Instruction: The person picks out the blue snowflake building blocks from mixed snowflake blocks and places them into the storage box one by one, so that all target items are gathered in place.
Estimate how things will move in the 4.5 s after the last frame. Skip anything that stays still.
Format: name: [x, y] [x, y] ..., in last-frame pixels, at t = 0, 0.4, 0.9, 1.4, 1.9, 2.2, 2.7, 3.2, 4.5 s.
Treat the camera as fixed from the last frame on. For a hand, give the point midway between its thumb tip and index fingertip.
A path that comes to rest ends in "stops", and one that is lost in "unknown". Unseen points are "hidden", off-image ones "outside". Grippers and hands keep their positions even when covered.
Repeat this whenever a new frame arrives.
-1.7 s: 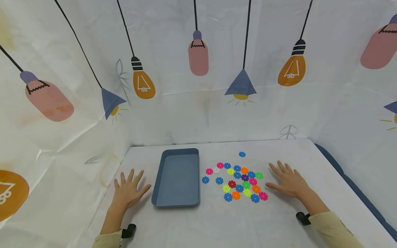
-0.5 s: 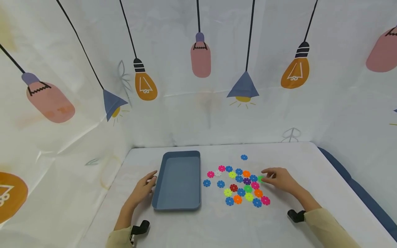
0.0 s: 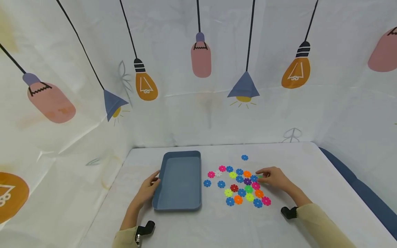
blue snowflake block: [254, 178] [254, 178] [254, 179] [253, 178] [251, 178] [243, 173] [228, 170] [209, 165] [185, 165]
right hand: [258, 180] [255, 181] [254, 181] [254, 181] [253, 176] [244, 172] [229, 169] [211, 164] [186, 163]

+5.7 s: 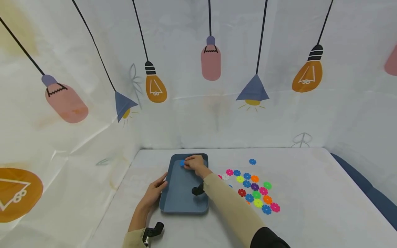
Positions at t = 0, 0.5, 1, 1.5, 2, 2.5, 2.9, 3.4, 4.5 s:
right hand: [184, 163] [182, 164] [180, 164] [179, 165] [179, 165] [176, 158] [185, 152] [200, 155] [218, 183]

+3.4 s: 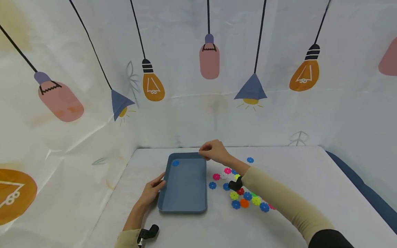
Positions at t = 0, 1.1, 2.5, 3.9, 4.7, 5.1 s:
right hand: [199, 154] [216, 182] [214, 188] [213, 184] [211, 184] [209, 185]

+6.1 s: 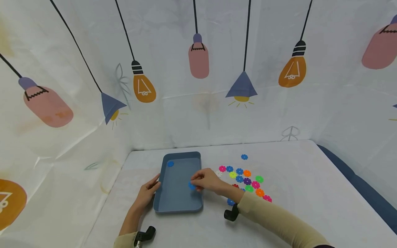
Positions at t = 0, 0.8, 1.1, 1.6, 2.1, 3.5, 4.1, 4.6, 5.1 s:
blue snowflake block: [192, 185] [182, 182] [178, 179] [174, 172] [173, 168] [171, 169] stops
right hand: [191, 185] [181, 180] [178, 178] [174, 170] [174, 167] [173, 169] [173, 170] stops

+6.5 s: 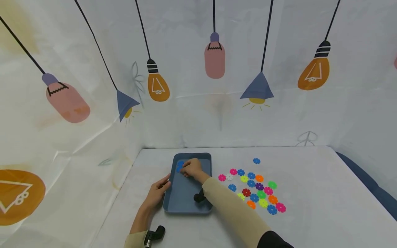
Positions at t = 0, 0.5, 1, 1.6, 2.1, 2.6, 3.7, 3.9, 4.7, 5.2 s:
blue snowflake block: [232, 187] [232, 187] [232, 187] [232, 187] [232, 187] [232, 187] [232, 187] [232, 188] [228, 188] [220, 180]
right hand: [181, 171] [194, 160] [211, 159] [225, 171] [232, 183] [234, 188] [233, 190] [232, 191] [230, 188] [221, 180]

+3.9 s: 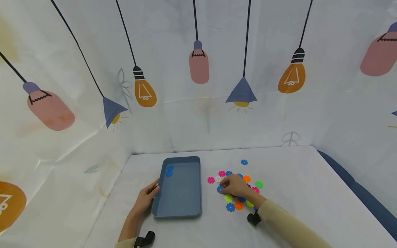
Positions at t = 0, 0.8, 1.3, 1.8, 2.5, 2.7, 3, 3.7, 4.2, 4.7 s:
blue snowflake block: [220, 189] [216, 189] [207, 182] [199, 179] [186, 178] [184, 178] [182, 176] [175, 178] [172, 180] [169, 182]
right hand: [220, 192] [217, 189] [209, 182] [200, 178] [187, 178] [185, 177] [182, 176] [176, 177] [173, 180] [171, 181]

